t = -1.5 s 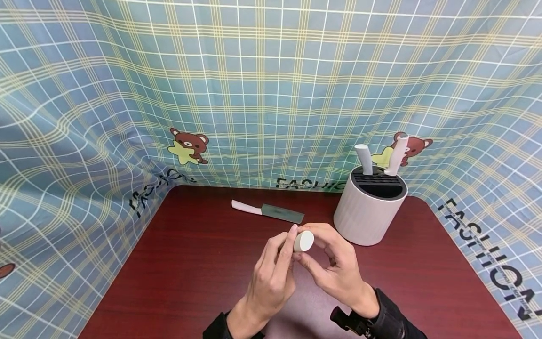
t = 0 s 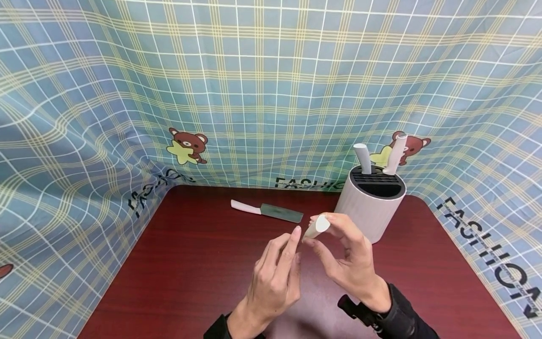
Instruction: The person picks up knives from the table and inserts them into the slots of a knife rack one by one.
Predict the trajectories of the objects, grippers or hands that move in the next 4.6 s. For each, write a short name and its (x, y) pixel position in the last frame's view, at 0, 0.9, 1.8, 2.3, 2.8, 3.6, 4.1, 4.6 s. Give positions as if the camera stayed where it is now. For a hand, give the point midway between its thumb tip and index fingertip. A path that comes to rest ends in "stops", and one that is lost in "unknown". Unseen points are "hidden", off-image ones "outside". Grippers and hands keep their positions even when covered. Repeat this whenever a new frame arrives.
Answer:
cream-handled knife: (313, 230) (348, 197) (382, 166) (404, 151) (416, 145) (421, 141) (424, 143) (426, 145)
right hand: (321, 230) (363, 195) (394, 163) (416, 146) (431, 137) (437, 129) (439, 129) (442, 131)

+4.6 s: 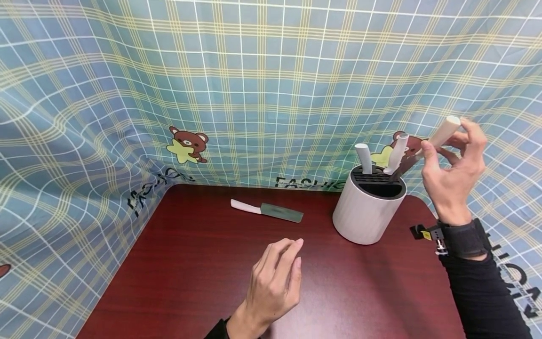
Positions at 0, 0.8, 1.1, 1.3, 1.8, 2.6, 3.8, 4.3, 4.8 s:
cream-handled knife: (429, 145) (425, 147) (421, 150) (418, 152) (415, 155) (409, 159) (404, 163) stops
right hand: (444, 130) (438, 134) (432, 137) (428, 139) (423, 145) (413, 154) (407, 160) stops

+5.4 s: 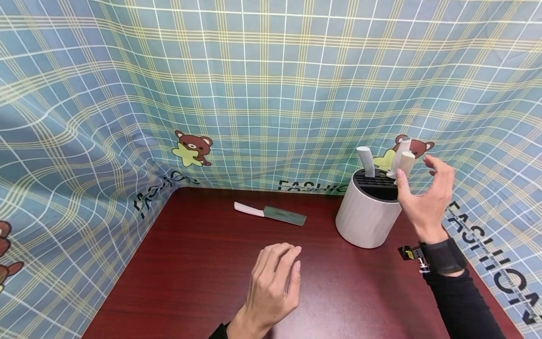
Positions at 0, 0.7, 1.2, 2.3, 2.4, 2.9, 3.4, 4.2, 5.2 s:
left hand: (299, 257) (301, 256) (300, 255) (295, 249) (296, 248) (285, 230) (265, 207) (251, 200) (253, 211)
right hand: (416, 164) (389, 176) (365, 194) (311, 238) (309, 240) (307, 246) (309, 243) (310, 242) (316, 242)

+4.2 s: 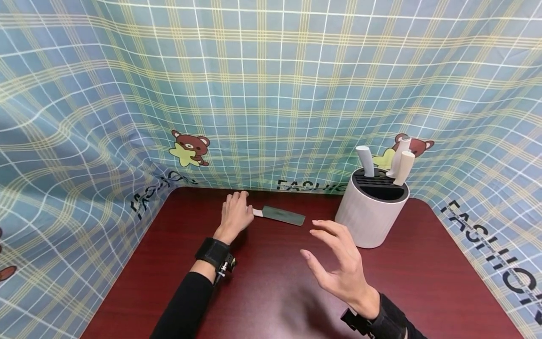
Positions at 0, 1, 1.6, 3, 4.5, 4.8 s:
white-handled cleaver knife: (268, 213) (269, 213) (268, 214) (268, 216) (278, 211) (281, 207)
left hand: (249, 200) (251, 211) (249, 216) (249, 223) (262, 211) (272, 204)

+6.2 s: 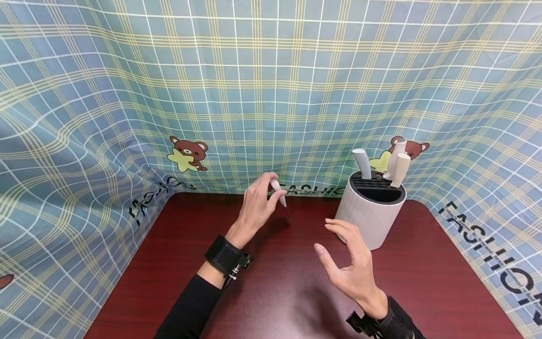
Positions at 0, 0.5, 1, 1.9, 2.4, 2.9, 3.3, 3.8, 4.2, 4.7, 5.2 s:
white-handled cleaver knife: (281, 197) (280, 185) (287, 180) (296, 197) (304, 208) (307, 215) (306, 217) (307, 221) (308, 224) (310, 225) (312, 220)
left hand: (282, 185) (288, 180) (295, 176) (302, 193) (308, 202) (311, 208) (307, 212) (310, 217) (311, 219) (314, 223) (320, 224)
right hand: (323, 237) (325, 236) (326, 232) (323, 227) (312, 225) (306, 228) (301, 230) (302, 232) (303, 234) (304, 234) (311, 227)

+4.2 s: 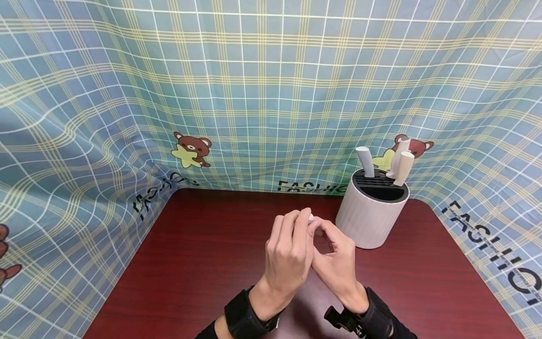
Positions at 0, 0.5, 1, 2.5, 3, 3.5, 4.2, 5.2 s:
white-handled cleaver knife: (311, 220) (313, 222) (315, 216) (351, 179) (370, 159) (382, 148) (395, 143) (399, 149)
left hand: (315, 216) (317, 219) (323, 220) (321, 227) (318, 227) (316, 227) (316, 228) (312, 229)
right hand: (305, 231) (306, 230) (314, 223) (364, 166) (384, 144) (398, 130) (410, 124) (414, 128)

